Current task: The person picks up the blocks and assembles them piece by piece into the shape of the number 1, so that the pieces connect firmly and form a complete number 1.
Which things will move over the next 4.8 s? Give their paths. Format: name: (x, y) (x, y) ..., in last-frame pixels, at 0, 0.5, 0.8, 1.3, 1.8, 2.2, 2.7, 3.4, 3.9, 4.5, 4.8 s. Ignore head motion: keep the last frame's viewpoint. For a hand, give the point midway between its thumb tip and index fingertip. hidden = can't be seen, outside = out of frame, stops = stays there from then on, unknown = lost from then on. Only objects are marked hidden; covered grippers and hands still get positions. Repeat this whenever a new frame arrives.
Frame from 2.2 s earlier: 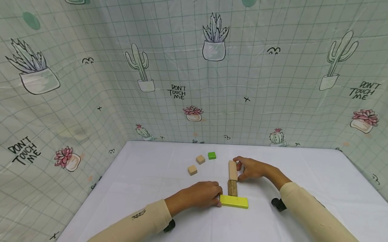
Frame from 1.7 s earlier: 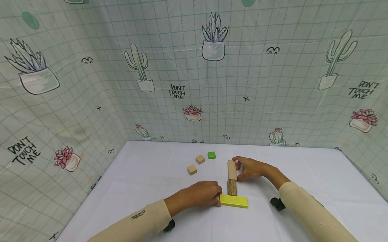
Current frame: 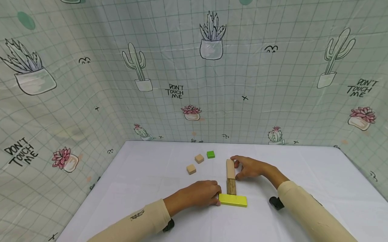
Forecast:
right hand: (233, 168) (234, 167) (235, 163) (232, 155) (225, 151) (220, 152) (215, 153) stops

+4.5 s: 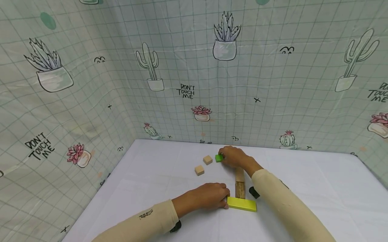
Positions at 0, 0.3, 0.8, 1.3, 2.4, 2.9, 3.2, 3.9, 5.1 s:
small green block: (219, 158) (220, 158) (222, 157) (223, 158) (231, 156) (238, 155) (241, 156) (246, 160) (244, 159)
right hand: (222, 157) (223, 157) (225, 157) (226, 159) (233, 157) (240, 156) (243, 156) (247, 160) (245, 159)

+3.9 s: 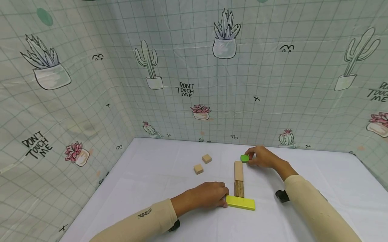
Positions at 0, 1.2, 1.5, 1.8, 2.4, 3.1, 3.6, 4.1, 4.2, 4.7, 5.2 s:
left hand: (228, 200) (228, 200) (228, 200) (228, 200) (228, 200) (228, 200) (228, 200) (228, 200) (228, 200) (227, 199) (222, 193)

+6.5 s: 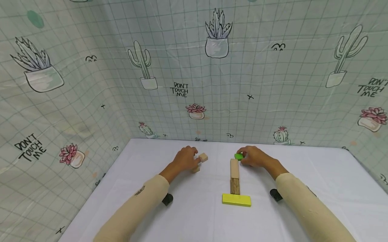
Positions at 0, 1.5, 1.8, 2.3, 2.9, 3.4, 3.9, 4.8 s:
left hand: (200, 155) (204, 158) (204, 158) (204, 158) (204, 158) (205, 159) stops

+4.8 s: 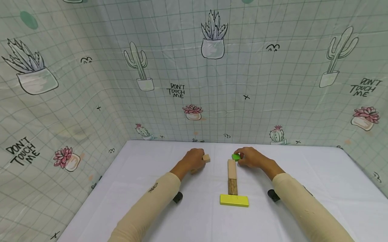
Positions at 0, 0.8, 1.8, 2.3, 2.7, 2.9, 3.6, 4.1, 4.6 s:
small light wooden block: (206, 158) (209, 158) (213, 158) (215, 158) (216, 157) (216, 157) (218, 157) stops
left hand: (206, 159) (209, 158) (211, 158) (213, 158) (215, 158) (215, 158) (217, 157) stops

